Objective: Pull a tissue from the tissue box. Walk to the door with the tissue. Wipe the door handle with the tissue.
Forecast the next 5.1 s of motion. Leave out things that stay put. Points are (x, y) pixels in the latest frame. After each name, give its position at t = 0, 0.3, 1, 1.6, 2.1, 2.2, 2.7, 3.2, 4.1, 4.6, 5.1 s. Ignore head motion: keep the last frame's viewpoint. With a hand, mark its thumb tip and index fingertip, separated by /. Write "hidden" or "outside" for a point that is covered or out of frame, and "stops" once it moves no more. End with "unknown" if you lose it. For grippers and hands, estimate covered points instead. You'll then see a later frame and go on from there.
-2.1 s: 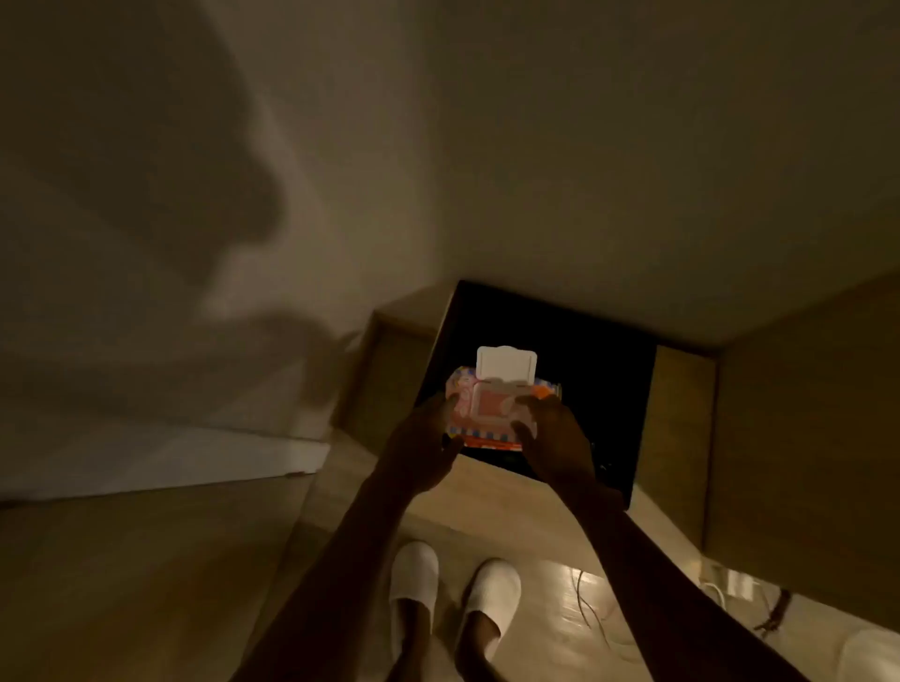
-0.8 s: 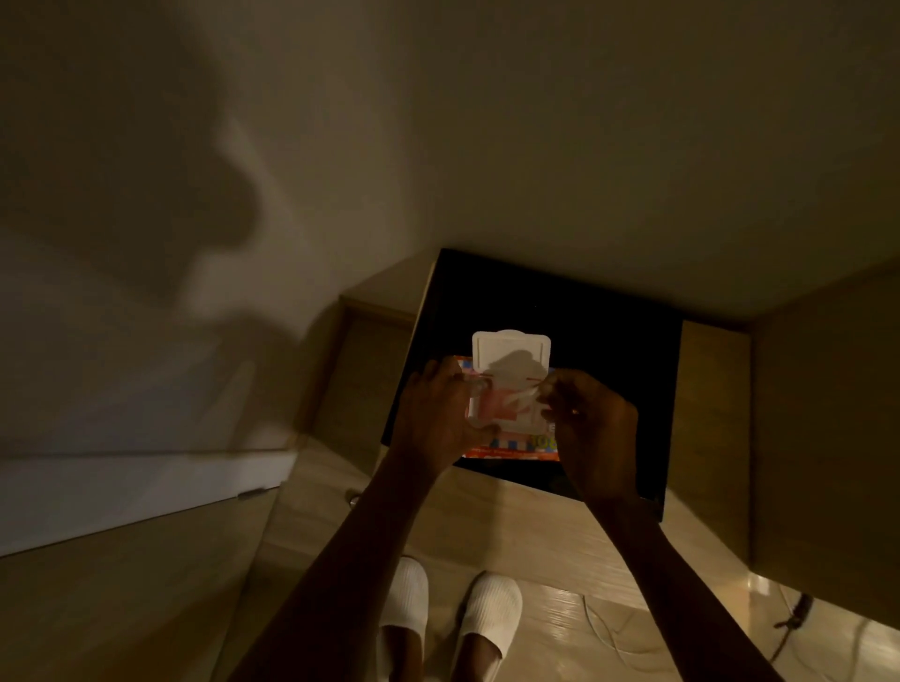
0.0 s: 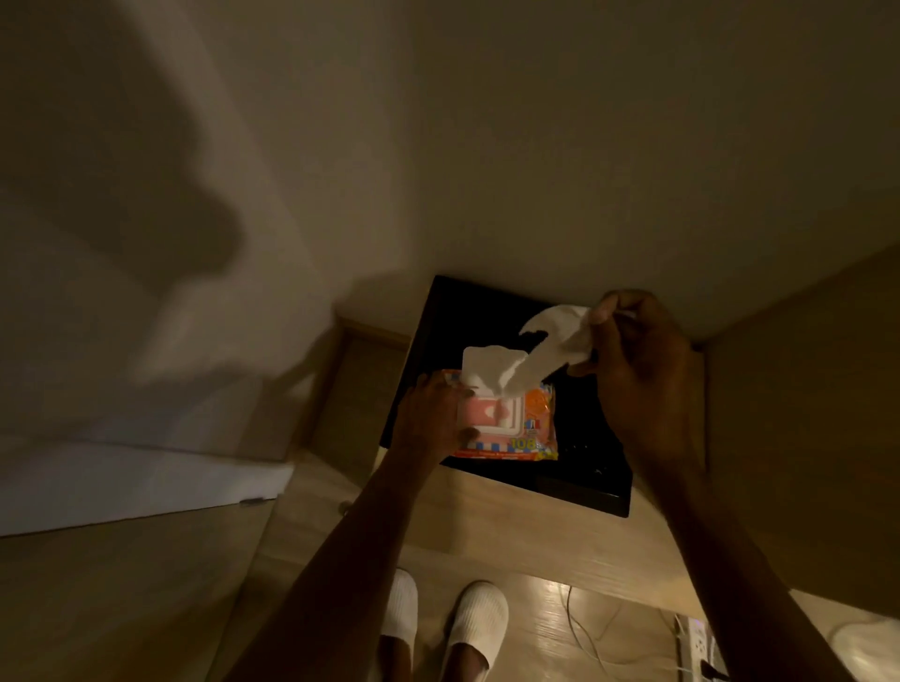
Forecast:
left hand: (481, 433)/(470, 388) (487, 405)/(475, 355) unknown
right hand: (599, 312)/(591, 314) (630, 254)/(628, 270) unknown

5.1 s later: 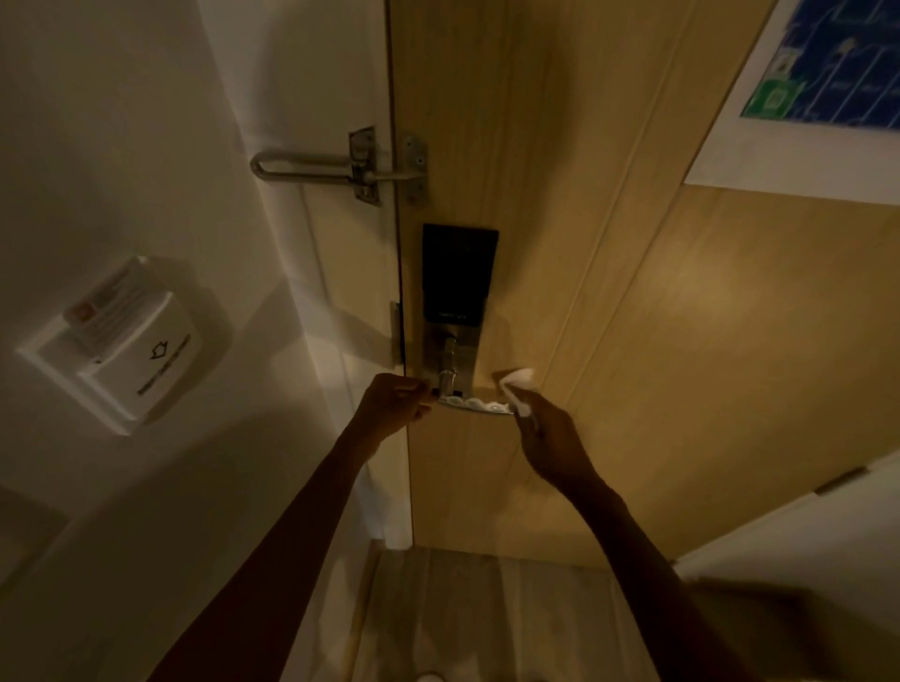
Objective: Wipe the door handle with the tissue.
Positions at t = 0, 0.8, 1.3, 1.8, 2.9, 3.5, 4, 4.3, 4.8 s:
white tissue: (517, 388) (509, 422) (522, 434) (509, 426) (518, 425) (507, 426) (506, 428) (509, 424) (499, 416)
left hand: (430, 385)/(434, 391) (438, 371)/(438, 384) (437, 371)/(437, 382) (437, 368)/(438, 383) stops
right hand: (521, 405)/(508, 385) (512, 402)/(502, 387) (520, 407)/(508, 395) (515, 398)/(500, 395) (522, 403)/(519, 394) (502, 410)/(496, 394) (502, 403)/(494, 401) (510, 393)/(500, 404) (497, 404)/(488, 392)

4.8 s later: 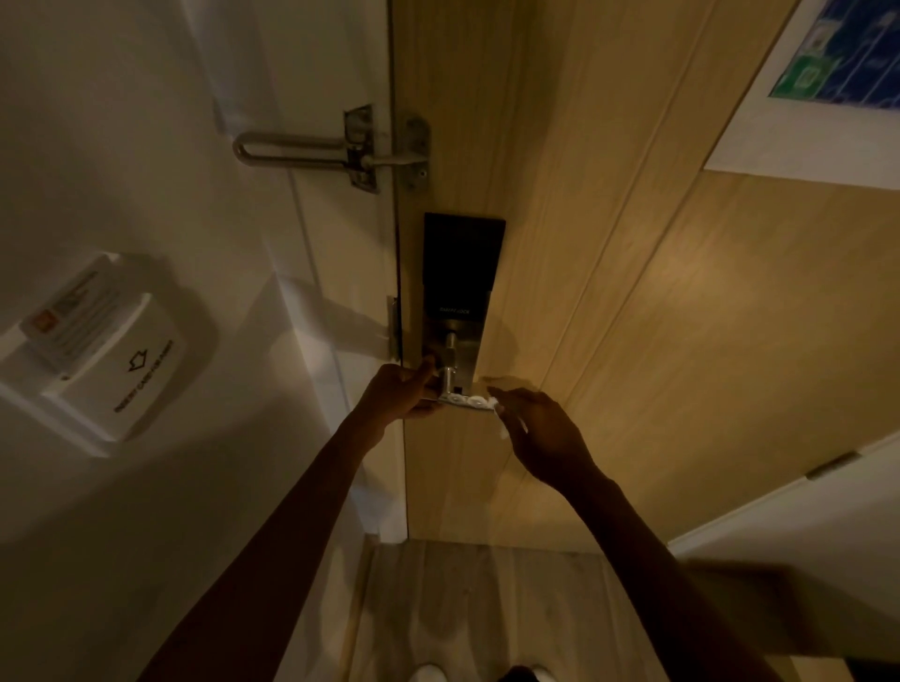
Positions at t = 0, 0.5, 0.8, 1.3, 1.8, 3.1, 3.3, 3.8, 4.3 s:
white tissue: (502, 413) (512, 424) (521, 417) (530, 425) (521, 368) (454, 404) (482, 407) (474, 409) (472, 409)
left hand: (436, 358)/(439, 383) (435, 356)/(440, 384) (435, 358)/(441, 385) (437, 385)/(438, 381) (438, 382)/(432, 376) (433, 389)/(432, 379) (436, 385)/(435, 375) stops
right hand: (500, 402)/(490, 389) (511, 398)/(506, 394) (510, 408)/(509, 397) (524, 396)/(520, 389) (538, 332)/(535, 323) (447, 392)/(449, 402) (475, 397)/(484, 408) (476, 411)/(476, 412) (482, 411)/(468, 401)

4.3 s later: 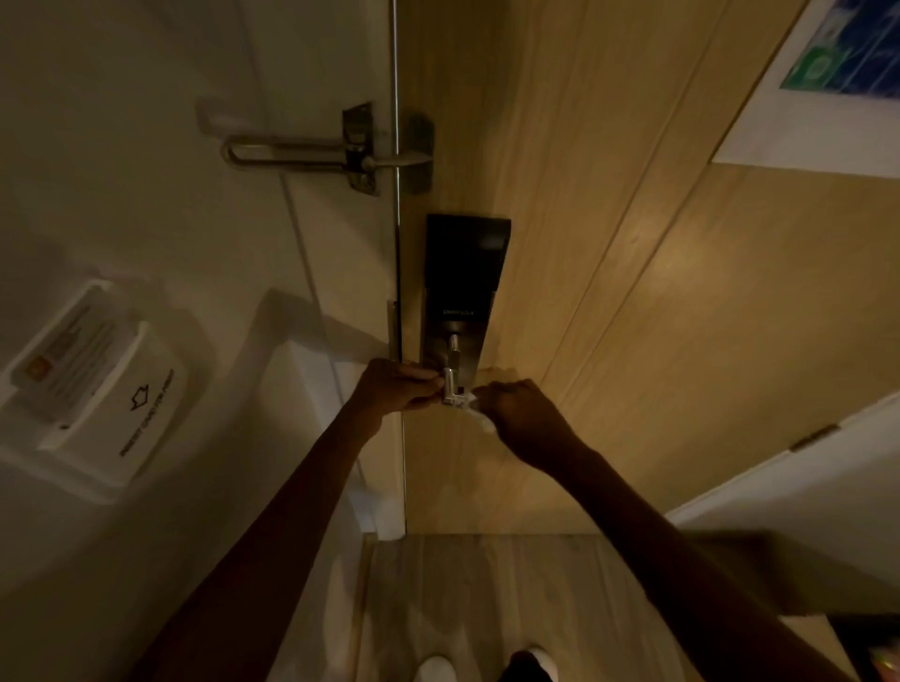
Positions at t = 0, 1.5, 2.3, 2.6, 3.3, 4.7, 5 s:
white tissue: (477, 409) (526, 423) (517, 414) (514, 406) (514, 405) (539, 413) (566, 404)
right hand: (486, 411)/(471, 401) (545, 410)/(537, 409) (530, 426)/(526, 404) (528, 404)/(526, 389) (529, 392)/(520, 383) (542, 400)/(544, 394) (575, 400)/(575, 388)

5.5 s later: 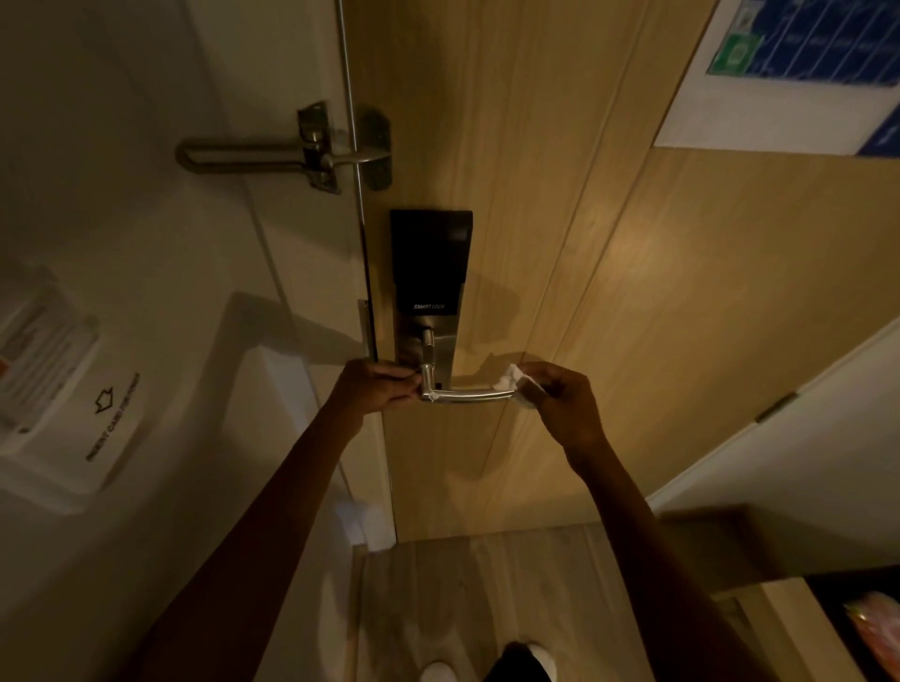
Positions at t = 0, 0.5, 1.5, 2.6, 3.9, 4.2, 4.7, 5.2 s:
white tissue: (515, 382) (467, 377) (503, 396) (482, 399) (455, 360) (445, 378) (423, 402) (422, 401)
left hand: (416, 384)/(416, 374) (416, 386)/(415, 375) (413, 388)/(412, 376) (414, 387)/(412, 375) (394, 349)/(395, 375) (388, 340)/(395, 365) stops
right hand: (521, 380)/(514, 373) (473, 371)/(468, 370) (507, 402)/(497, 396) (488, 407)/(484, 390) (457, 359)/(458, 348) (439, 374)/(438, 365) (421, 388)/(418, 389) (422, 411)/(434, 390)

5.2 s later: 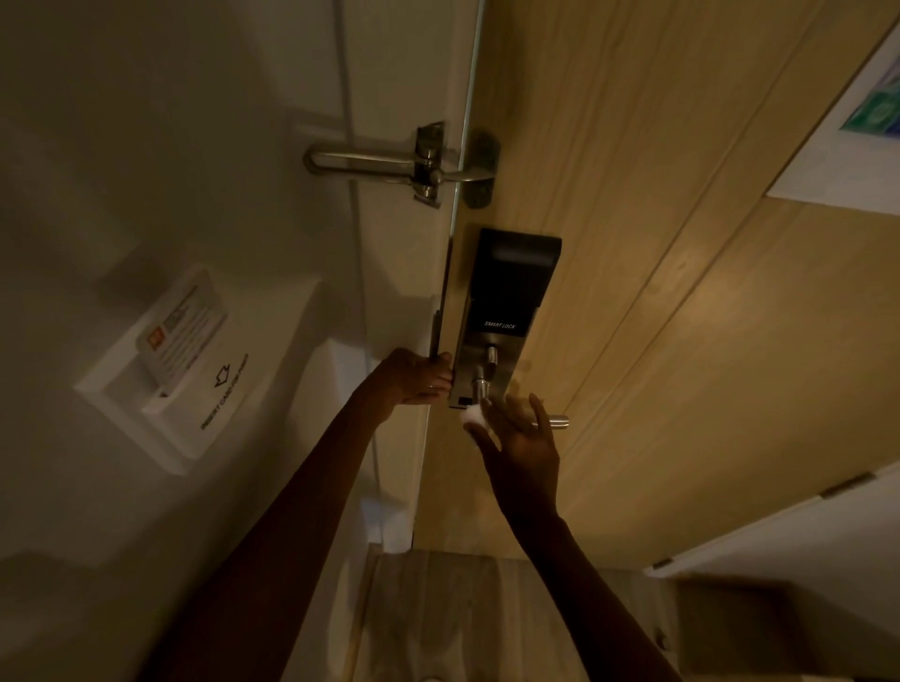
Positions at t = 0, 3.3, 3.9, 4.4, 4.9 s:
white tissue: (474, 416) (550, 429) (562, 421) (567, 425) (491, 403)
right hand: (473, 427)/(487, 407) (544, 438)/(543, 423) (567, 428)/(560, 411) (568, 422)/(566, 418) (505, 399)/(499, 402)

